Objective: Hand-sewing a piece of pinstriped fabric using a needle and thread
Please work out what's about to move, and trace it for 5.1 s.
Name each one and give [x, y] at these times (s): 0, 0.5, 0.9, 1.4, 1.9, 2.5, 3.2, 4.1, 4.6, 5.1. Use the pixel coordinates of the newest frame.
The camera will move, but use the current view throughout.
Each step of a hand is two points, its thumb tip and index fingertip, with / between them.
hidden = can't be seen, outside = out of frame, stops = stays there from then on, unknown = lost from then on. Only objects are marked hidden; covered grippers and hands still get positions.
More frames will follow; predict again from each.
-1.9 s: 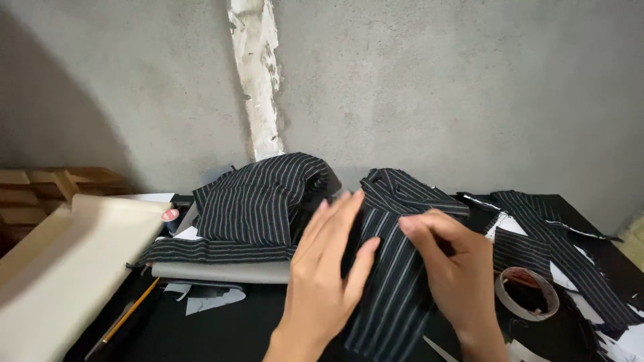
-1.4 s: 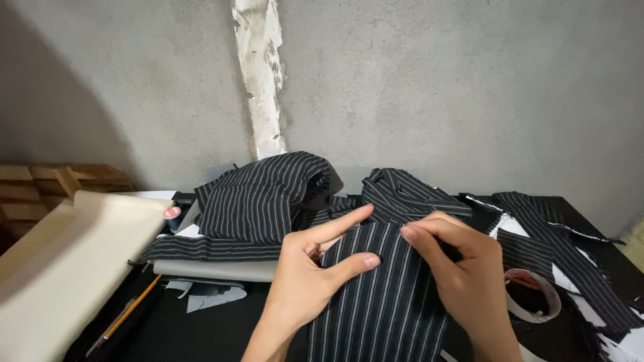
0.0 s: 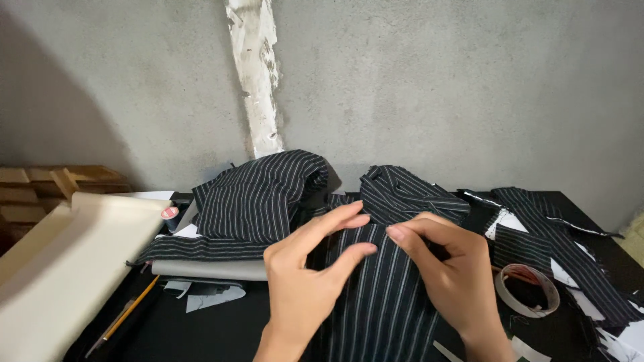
black pinstriped fabric piece with curved edge: [379, 297] [372, 298] [376, 300] [368, 293] [366, 290] [370, 291] [362, 307] [390, 282] [381, 322] [384, 313]
sewing needle with dark thread: hidden hidden hidden hidden [396, 239] [395, 245] [393, 247] [408, 264] [416, 274] [404, 261]
left hand: [377, 243]/[359, 204] [364, 247]/[350, 196] [363, 247]/[355, 202] [366, 247]/[353, 194] [363, 248]/[357, 209] [371, 269]/[361, 254] [379, 275]/[380, 264] [366, 279]/[374, 279] [381, 287]/[378, 280] [366, 266]/[364, 257]
right hand: [395, 229]/[384, 240] [390, 232]/[381, 250] [386, 235]/[378, 235] [378, 237]/[377, 235] [381, 251]/[374, 223] [392, 273]/[394, 267] [390, 265]/[390, 267] [426, 273]/[412, 279] [438, 264]/[429, 266] [409, 261]/[407, 260]

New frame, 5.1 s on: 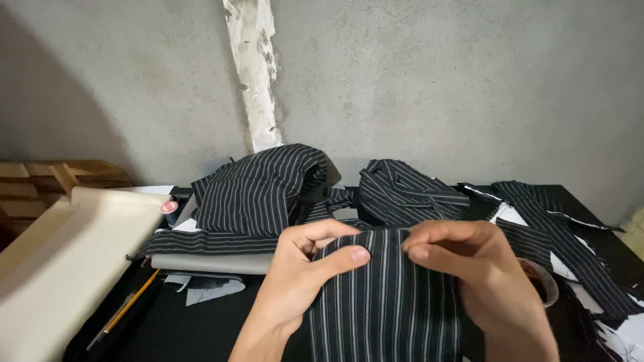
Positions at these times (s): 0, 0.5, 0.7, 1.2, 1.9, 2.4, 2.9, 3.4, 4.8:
black pinstriped fabric piece with curved edge: [386, 300] [364, 285] [379, 277] [381, 249] [376, 275] [374, 276] [377, 276] [382, 277] [408, 312]
sewing needle with dark thread: [406, 248] [391, 225] [392, 208] [390, 209] [387, 211] [383, 216] [384, 222] [385, 224] [404, 293]
left hand: [369, 253]/[366, 244] [339, 216]/[343, 211] [336, 209]/[346, 199] [363, 288]/[319, 165] [341, 221]/[306, 164] [343, 222]/[322, 165] [340, 220]/[334, 206] [346, 220]/[348, 226] [385, 290]/[392, 296]
right hand: [411, 249]/[409, 248] [394, 226]/[393, 238] [398, 214]/[389, 212] [437, 189]/[422, 182] [399, 214]/[391, 219] [397, 221]/[391, 219] [399, 222]/[395, 219] [401, 223]/[399, 220] [426, 275]/[416, 292]

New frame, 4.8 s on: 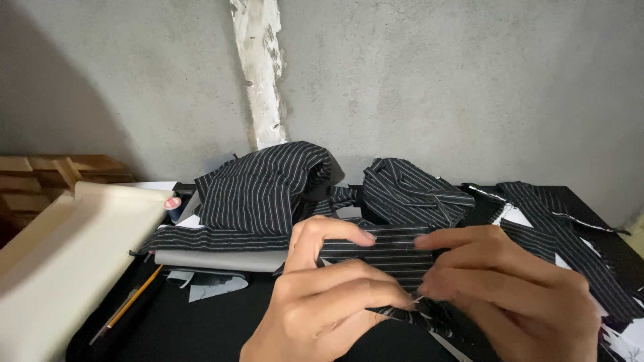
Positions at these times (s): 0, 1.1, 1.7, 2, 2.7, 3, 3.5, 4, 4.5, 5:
black pinstriped fabric piece with curved edge: [423, 319] [407, 321] [399, 311] [390, 311] [370, 317] [373, 315] [373, 315] [373, 302] [373, 301] [376, 283]
sewing needle with dark thread: [418, 299] [388, 261] [389, 242] [380, 246] hidden hidden hidden [475, 230] [422, 232] [379, 233]
left hand: [400, 297]/[407, 303] [399, 280]/[397, 267] [386, 264]/[382, 255] [385, 264]/[381, 257] [370, 253]/[374, 246] [381, 255]/[379, 249] [380, 252]/[374, 244] [379, 249]/[375, 240] [377, 248]/[372, 237] [375, 244]/[371, 234]
right hand: [442, 281]/[430, 298] [397, 250]/[389, 253] [395, 240]/[387, 242] [395, 247]/[379, 246] [373, 261]/[359, 261] [376, 253]/[368, 251] [373, 251]/[363, 250] [470, 230]/[466, 239] [460, 228]/[444, 228] [392, 243]/[391, 249]

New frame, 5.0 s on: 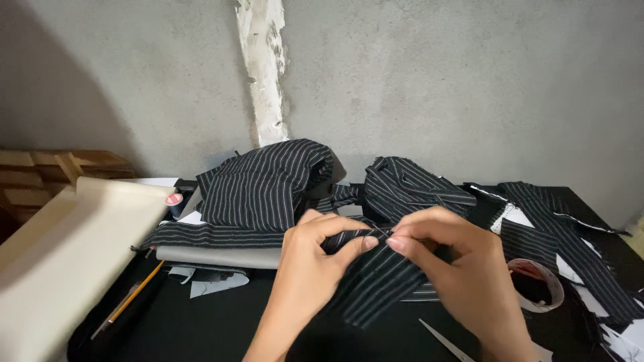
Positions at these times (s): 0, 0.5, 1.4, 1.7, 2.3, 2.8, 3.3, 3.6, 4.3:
black pinstriped fabric piece with curved edge: [376, 280] [381, 298] [370, 298] [377, 292] [363, 287] [388, 271] [375, 288] [373, 287] [388, 244]
sewing needle with dark thread: [380, 230] [398, 225] [383, 245] [385, 241] [396, 230] [405, 221] [404, 226] [405, 227] hidden
left hand: [376, 241]/[372, 231] [380, 243]/[380, 242] [377, 240]/[375, 234] [378, 243]/[375, 224] [346, 219]/[349, 207] [357, 220]/[357, 193] [369, 237]/[359, 191] [371, 238]/[367, 189] [387, 274]/[374, 278]
right hand: [393, 239]/[391, 246] [402, 230]/[398, 231] [391, 252]/[400, 277] [395, 249]/[401, 272] [403, 239]/[402, 261] [414, 230]/[409, 250] [416, 236]/[413, 252] [415, 238]/[411, 248] [406, 287]/[410, 302]

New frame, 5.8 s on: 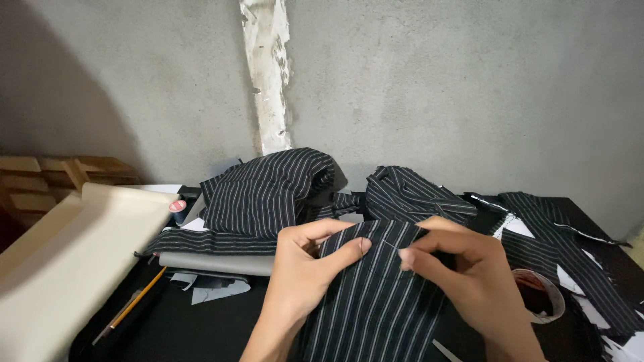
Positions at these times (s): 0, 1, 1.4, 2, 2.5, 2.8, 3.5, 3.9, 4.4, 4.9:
black pinstriped fabric piece with curved edge: [372, 298] [377, 300] [375, 299] [385, 280] [399, 246] [405, 257] [409, 261] [391, 316] [393, 324] [376, 301]
sewing needle with dark thread: [391, 246] [383, 253] [382, 253] [384, 253] hidden hidden hidden hidden hidden [413, 206]
left hand: [369, 244]/[369, 231] [374, 245]/[378, 240] [377, 250]/[381, 244] [375, 252]/[377, 249] [387, 260]/[387, 245] [377, 297]/[396, 263] [393, 266]/[401, 254] [401, 277]/[400, 275] [398, 286]/[389, 292] [380, 254]/[384, 249]
right hand: [400, 254]/[399, 269] [399, 260]/[405, 287] [393, 261]/[400, 290] [396, 258]/[411, 295] [399, 261]/[404, 279] [395, 296]/[399, 293] [405, 272]/[403, 256] [506, 199]/[487, 218] [454, 205]/[431, 203] [418, 230]/[396, 219]

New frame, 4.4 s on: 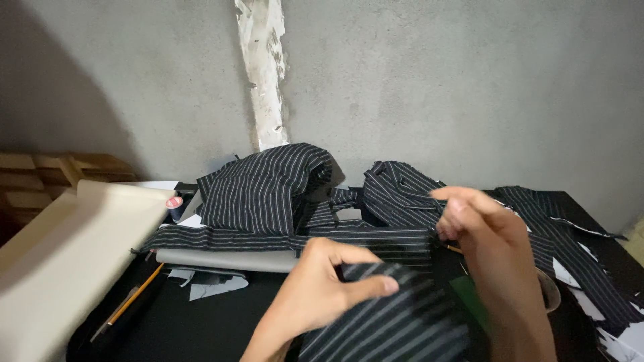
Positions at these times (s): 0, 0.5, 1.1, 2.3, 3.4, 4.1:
black pinstriped fabric piece with curved edge: [392, 322] [375, 298] [392, 282] [378, 285] [411, 258] [402, 275]
left hand: [398, 284]/[388, 290] [379, 251]/[383, 246] [369, 230]/[363, 200] [373, 243]/[362, 187] [388, 268]/[377, 271] [379, 271]/[369, 255]
right hand: [453, 200]/[430, 198] [417, 227]/[395, 215] [414, 227]/[410, 226] [406, 238]/[398, 235] [435, 279]/[415, 273] [443, 282]/[411, 280]

